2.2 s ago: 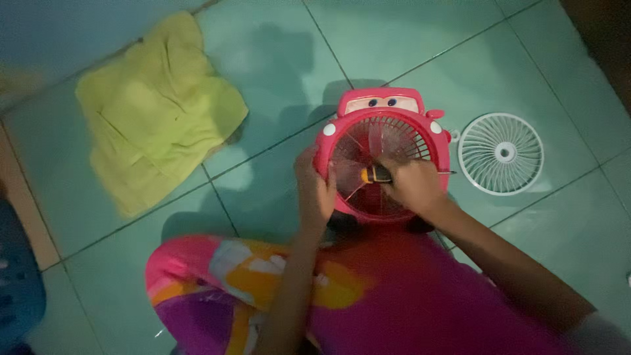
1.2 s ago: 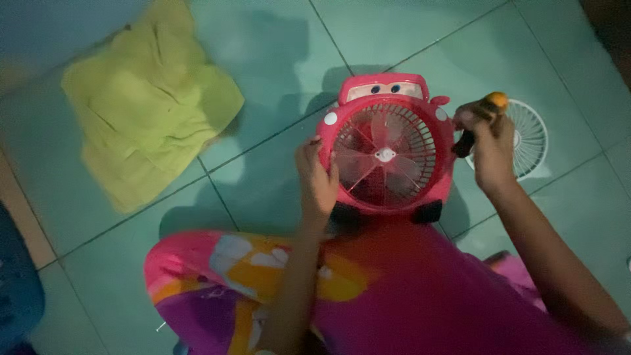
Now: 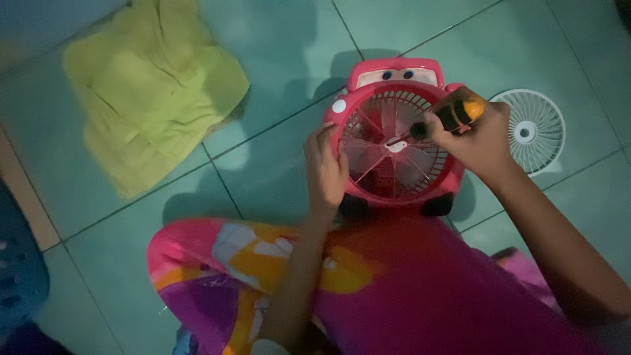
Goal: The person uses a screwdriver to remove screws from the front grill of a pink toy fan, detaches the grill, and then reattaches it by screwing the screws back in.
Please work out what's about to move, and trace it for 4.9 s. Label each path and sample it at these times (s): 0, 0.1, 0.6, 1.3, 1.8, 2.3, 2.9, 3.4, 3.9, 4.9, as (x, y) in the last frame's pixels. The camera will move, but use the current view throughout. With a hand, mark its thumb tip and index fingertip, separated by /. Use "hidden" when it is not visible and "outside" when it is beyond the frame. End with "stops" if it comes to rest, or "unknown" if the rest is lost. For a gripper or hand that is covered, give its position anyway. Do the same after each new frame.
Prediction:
black and yellow screwdriver: (438, 122) (436, 124) (427, 124) (426, 124) (423, 126) (419, 133) (424, 135) (423, 126) (428, 133) (396, 142)
left hand: (343, 146)/(333, 123) (343, 147)/(334, 124) (388, 153)/(386, 139) (349, 152)/(319, 126) (343, 155)/(321, 128) (342, 154)/(326, 124) stops
right hand: (426, 119)/(442, 116) (422, 124)/(438, 115) (422, 147)/(429, 102) (417, 137)/(427, 92) (404, 137)/(424, 91) (419, 132)/(435, 97) (422, 147)/(433, 109) (418, 144)/(429, 101) (426, 149)/(431, 106) (394, 153)/(398, 134)

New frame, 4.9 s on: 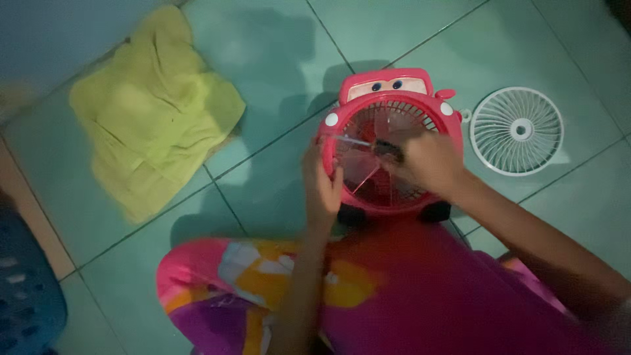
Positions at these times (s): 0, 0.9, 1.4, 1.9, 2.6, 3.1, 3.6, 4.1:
black and yellow screwdriver: (389, 150) (380, 158) (378, 160) (380, 155) (383, 155) (436, 128) (510, 123) (492, 110)
left hand: (337, 163)/(321, 139) (347, 168)/(312, 148) (344, 169)/(310, 146) (345, 168)/(313, 147) (341, 169)/(309, 146) (341, 169)/(321, 142) stops
right hand: (388, 161)/(391, 142) (396, 160)/(399, 157) (392, 157)/(395, 155) (385, 167)/(398, 157) (395, 168)/(398, 152) (421, 141)/(424, 132) (490, 132)/(493, 140) (481, 118)/(486, 124)

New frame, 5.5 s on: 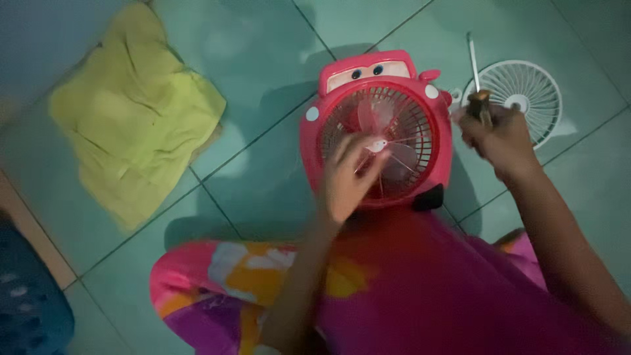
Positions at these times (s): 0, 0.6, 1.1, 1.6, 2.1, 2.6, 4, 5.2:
black and yellow screwdriver: (481, 110) (446, 147) (411, 163) (410, 162) (410, 164) (408, 165) (493, 157) (469, 157)
tiny metal screw: hidden (419, 148) (340, 136) (339, 137) (339, 141) (337, 143) (360, 137) (372, 136)
left hand: (388, 155)/(380, 129) (406, 152)/(410, 144) (324, 137)/(331, 134) (330, 138)/(339, 137) (329, 139)/(335, 139) (327, 144)/(336, 138) (352, 138)/(354, 135) (366, 140)/(367, 141)
right hand: (459, 117)/(465, 130) (427, 146)/(426, 161) (399, 171)/(403, 163) (399, 170)/(404, 166) (399, 174)/(402, 169) (396, 175)/(399, 175) (462, 161)/(489, 166) (452, 159)/(484, 143)

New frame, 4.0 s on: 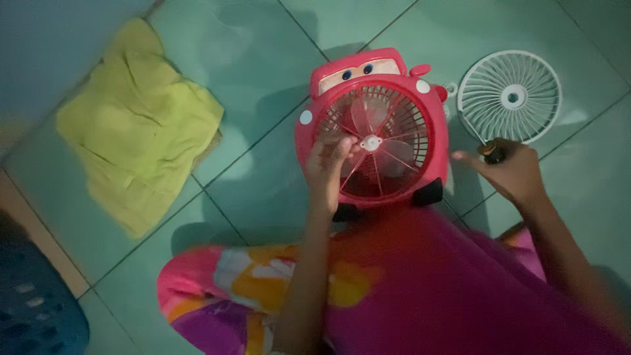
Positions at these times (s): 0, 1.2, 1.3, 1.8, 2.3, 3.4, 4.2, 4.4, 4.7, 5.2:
black and yellow screwdriver: (491, 153) (468, 154) (467, 155) (475, 160) stops
small white plastic hub cap: (371, 143) (371, 143) (371, 143) (371, 143) (371, 143) (371, 143) (369, 145) (374, 135) (466, 94) (473, 113)
tiny metal screw: (353, 141) (365, 139) (365, 141) (392, 150) (404, 164) (446, 89) hidden hidden hidden hidden
left hand: (345, 142)/(347, 139) (359, 143)/(361, 144) (360, 143)/(361, 144) (384, 156)/(384, 147) (400, 168)/(392, 160) (369, 153)/(366, 139) (367, 165)/(354, 134) (359, 160)/(353, 140) (359, 162)/(359, 146) (360, 162)/(360, 145)
right hand: (459, 159)/(488, 161) (451, 157)/(482, 138) (455, 157)/(485, 141) (415, 153)/(406, 155) (409, 162)/(403, 164) (454, 87)/(457, 86) (374, 155)/(367, 135) (386, 145)/(379, 128) (467, 107)/(476, 93) (482, 116)/(487, 113)

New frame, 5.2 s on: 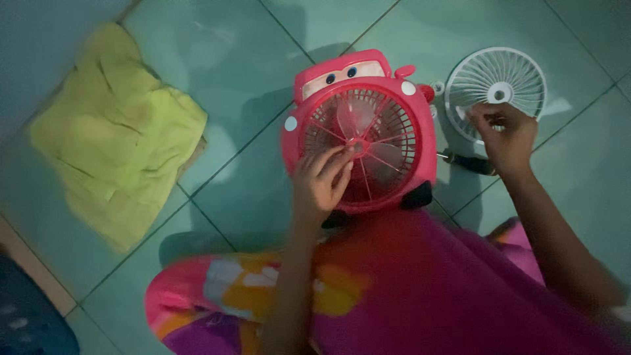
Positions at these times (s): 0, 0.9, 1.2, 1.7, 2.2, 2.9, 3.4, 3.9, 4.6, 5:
left hand: (350, 166)/(350, 149) (349, 165)/(348, 148) (350, 165)/(349, 147) (349, 164)/(348, 147) (348, 163)/(347, 148) (349, 162)/(346, 146) (350, 161)/(347, 146) (349, 162)/(349, 147) (303, 131)/(296, 132) (306, 139)/(294, 123)
right hand: (472, 115)/(477, 112) (438, 109)/(446, 101) (439, 109)/(445, 104) (441, 112)/(446, 102) (445, 110)/(454, 99) (427, 107)/(448, 98) (431, 103)/(448, 95) (442, 117)/(453, 107) (420, 113)/(416, 99) (423, 133)/(420, 111)

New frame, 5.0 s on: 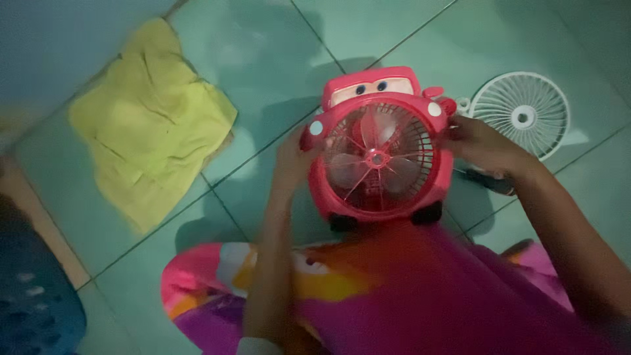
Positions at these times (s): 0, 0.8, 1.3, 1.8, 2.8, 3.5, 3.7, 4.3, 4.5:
pink car-shaped toy fan: (380, 148) (351, 80) (347, 52) (353, 91) (352, 142) (335, 150) (335, 143) stops
black and yellow screwdriver: (480, 178) (480, 178) (480, 178) (480, 178) (480, 178) (480, 178) (479, 183) (474, 169) (460, 183)
left hand: (324, 141)/(314, 125) (296, 92)/(270, 56) (291, 91)/(267, 57) (305, 138)/(285, 114) (300, 187)/(293, 166) (361, 137)/(322, 95) (362, 136)/(323, 96) (360, 135)/(329, 99) (361, 135)/(335, 98)
right hand: (438, 145)/(436, 124) (417, 103)/(427, 66) (401, 94)/(417, 62) (405, 120)/(422, 77) (417, 139)/(409, 155) (414, 166)/(412, 164) (463, 170)/(467, 163) (480, 176)/(483, 170) (472, 177)/(474, 171)

